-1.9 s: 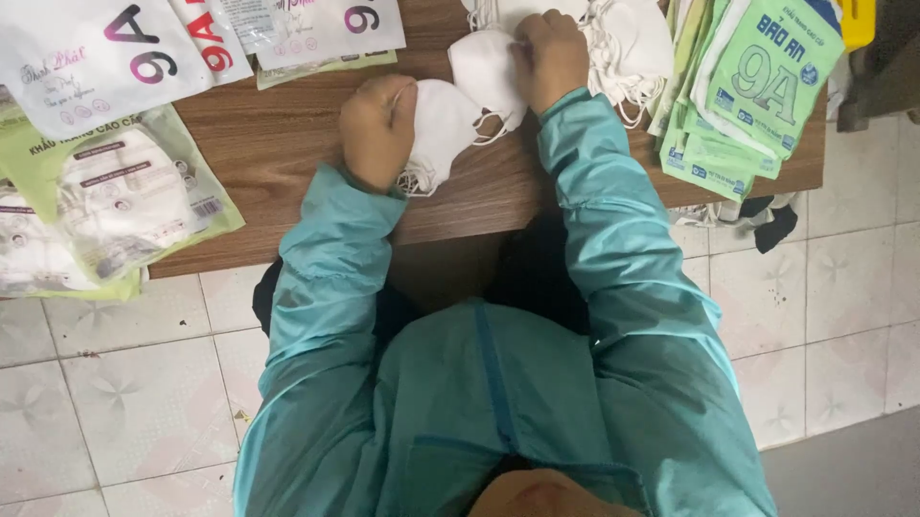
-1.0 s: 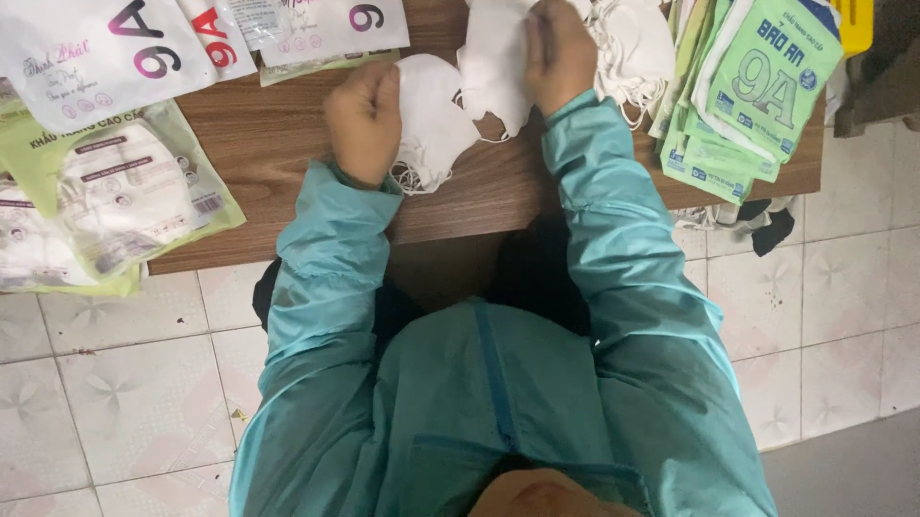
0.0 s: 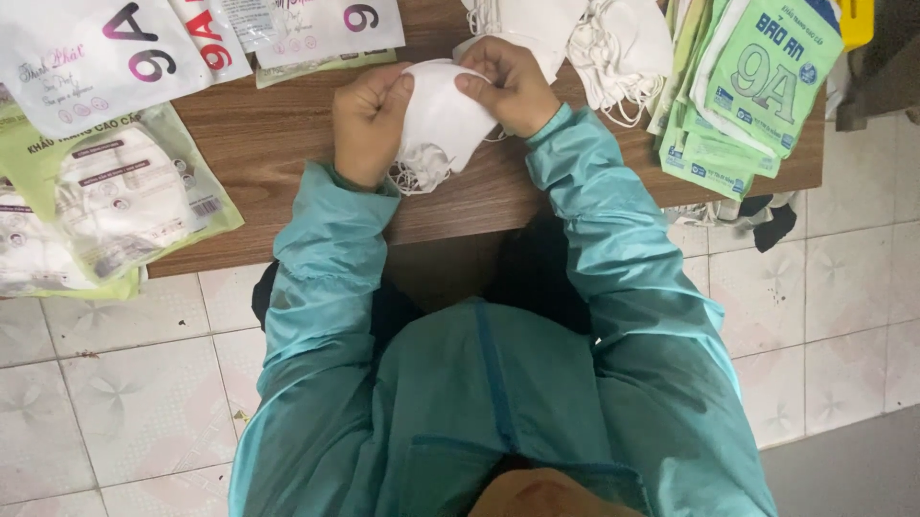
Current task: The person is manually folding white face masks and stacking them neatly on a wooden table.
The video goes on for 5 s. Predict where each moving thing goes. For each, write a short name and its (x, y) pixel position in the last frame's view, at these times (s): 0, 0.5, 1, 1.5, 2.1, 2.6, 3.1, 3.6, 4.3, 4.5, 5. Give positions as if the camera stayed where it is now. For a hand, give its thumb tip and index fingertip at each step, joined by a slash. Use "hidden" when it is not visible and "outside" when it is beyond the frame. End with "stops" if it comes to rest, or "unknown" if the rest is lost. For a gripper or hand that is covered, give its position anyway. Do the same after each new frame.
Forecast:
stack of folded white face masks: (438, 103) (424, 87) (427, 89) (419, 83) (437, 102) (429, 88) (421, 84) (426, 96) (444, 99) (448, 105) (435, 92)
white face mask: hidden (491, 73) (491, 73) (509, 38) (448, 105) hidden hidden hidden hidden hidden hidden
white face mask: hidden hidden hidden hidden hidden (491, 71) (513, 33) (450, 93) (447, 97) (451, 102) hidden
left hand: (409, 80)/(414, 67) (392, 70)/(402, 61) (397, 71)/(407, 65) (389, 69)/(397, 54) (405, 75)/(410, 62) (399, 75)/(405, 64) (390, 71)/(397, 59) (395, 71)/(400, 55) (427, 87)/(420, 47) (423, 94)/(438, 84) (402, 82)/(417, 70)
right hand: (459, 74)/(466, 71) (508, 78)/(513, 29) (511, 76)/(511, 35) (540, 13)/outside (460, 82)/(471, 79) (505, 72)/(513, 23) (544, 4)/outside (468, 70)/(479, 72) (450, 91)/(460, 83) (456, 71)/(460, 69) (522, 21)/outside

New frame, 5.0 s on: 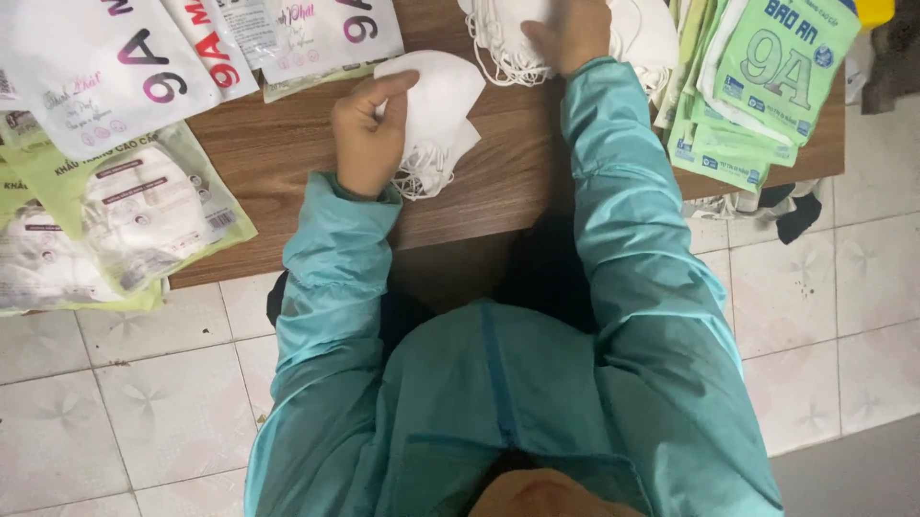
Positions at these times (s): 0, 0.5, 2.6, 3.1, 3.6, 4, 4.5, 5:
stack of folded white face masks: (436, 98) (440, 105) (456, 121) (451, 119) (422, 88) (437, 90) stops
white face mask: (515, 26) (512, 25) (458, 119) hidden hidden hidden hidden hidden
white face mask: hidden hidden (521, 25) (527, 31) (534, 39) (474, 86) (470, 93) (460, 90)
left hand: (402, 90)/(416, 77) (407, 96)/(421, 84) (429, 99)/(435, 101) (423, 100)/(426, 105) (386, 74)/(390, 66) (396, 73)/(404, 69) (402, 78)/(410, 69) (389, 72)/(400, 60)

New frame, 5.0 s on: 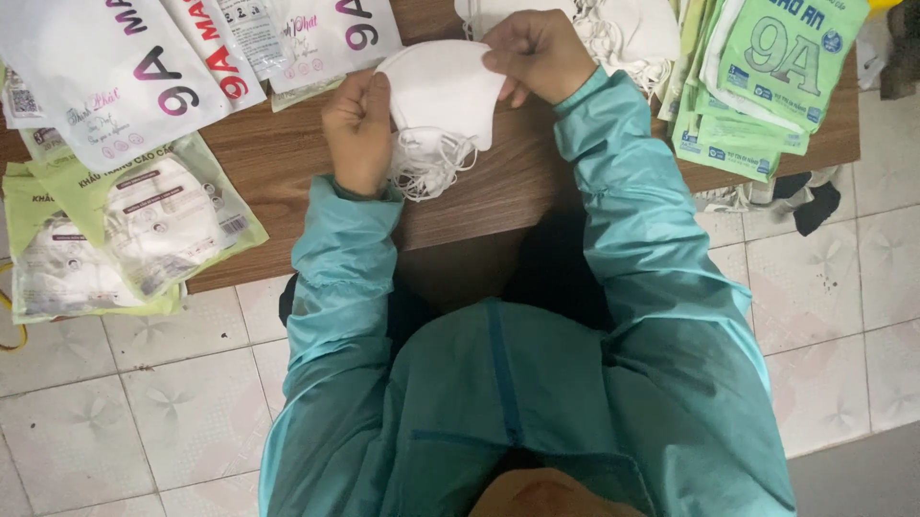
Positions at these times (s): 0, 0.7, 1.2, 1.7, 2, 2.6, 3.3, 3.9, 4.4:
stack of folded white face masks: (434, 98) (432, 96) (432, 95) (429, 94) (426, 96) (431, 87) (412, 93) (412, 94) (418, 98)
left hand: (380, 78)/(390, 66) (372, 75)/(386, 69) (381, 78)/(395, 76) (376, 74)/(390, 75) (376, 74)/(388, 74) (404, 80)/(369, 29) (394, 85)/(397, 67) (397, 88)/(400, 69) (400, 89)/(405, 72)
right hand: (481, 59)/(480, 50) (496, 41)/(496, 37) (470, 66)/(473, 65) (464, 59)/(468, 61) (462, 63)/(466, 67) (466, 47)/(472, 51) (511, 25)/outside (519, 32)/outside (516, 34)/outside

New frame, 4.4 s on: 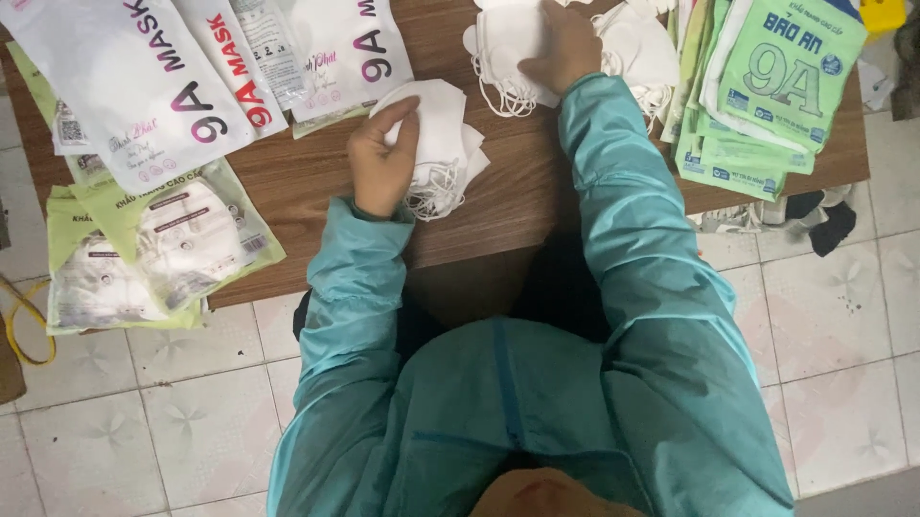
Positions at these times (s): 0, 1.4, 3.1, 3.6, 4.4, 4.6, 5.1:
white face mask: (510, 43) (498, 66) (446, 124) hidden hidden hidden hidden
white face mask: hidden hidden (508, 53) (508, 53) (507, 53) (506, 61) (475, 85)
right hand: (521, 63)/(541, 10) (519, 38)/(524, 22) (516, 63)/(542, 21) (517, 70)/(546, 22) (532, 66)/(542, 17) (538, 41)/(540, 32) (496, 59)/(499, 52)

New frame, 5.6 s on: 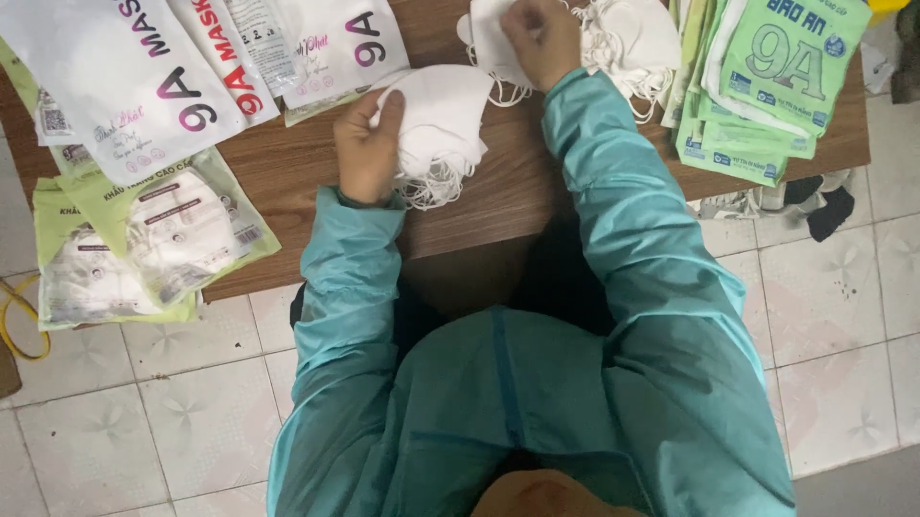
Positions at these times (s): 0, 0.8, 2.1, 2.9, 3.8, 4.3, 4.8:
stack of folded white face masks: (437, 115) (445, 127) (416, 106) (416, 93) (335, 71) (320, 83) (407, 100)
pile of white face masks: (436, 175) (436, 175) (436, 175) (436, 175) (436, 175) (420, 146) (525, 71)
white face mask: (494, 37) (499, 34) (471, 38) (440, 56) hidden hidden hidden
left hand: (399, 95)/(404, 84) (412, 102)/(418, 92) (384, 87)/(396, 80) (362, 82)/(385, 76) (278, 76)/(296, 43) (257, 77)/(275, 50) (346, 81)/(359, 73)
right hand: (501, 18)/(511, 15) (506, 57)/outside (493, 43)/(490, 13) (487, 28)/(481, 23) (509, 29)/(509, 31) (425, 170)/(428, 95) (536, 70)/(554, 20)

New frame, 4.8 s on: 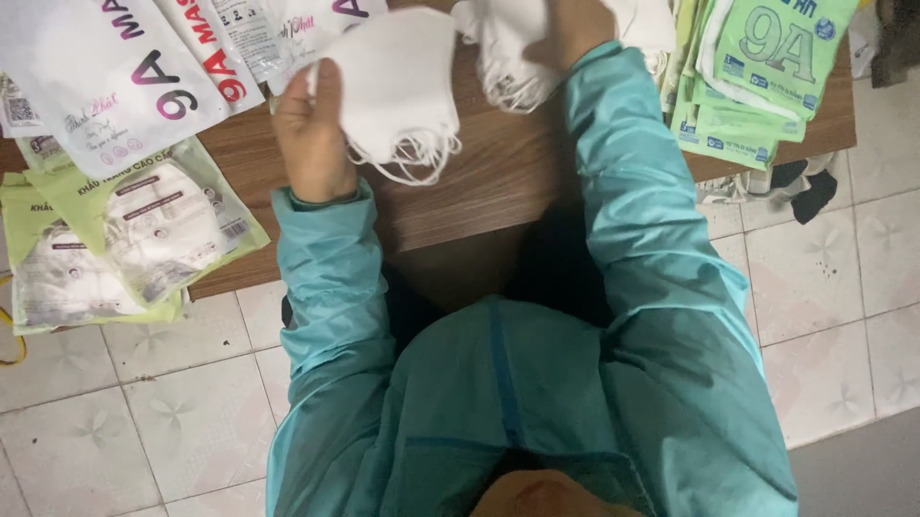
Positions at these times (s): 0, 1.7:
stack of folded white face masks: (394, 86) (418, 126)
left hand: (329, 67)/(342, 58) (369, 100)/(383, 86)
right hand: (523, 54)/(541, 1) (540, 7)/outside

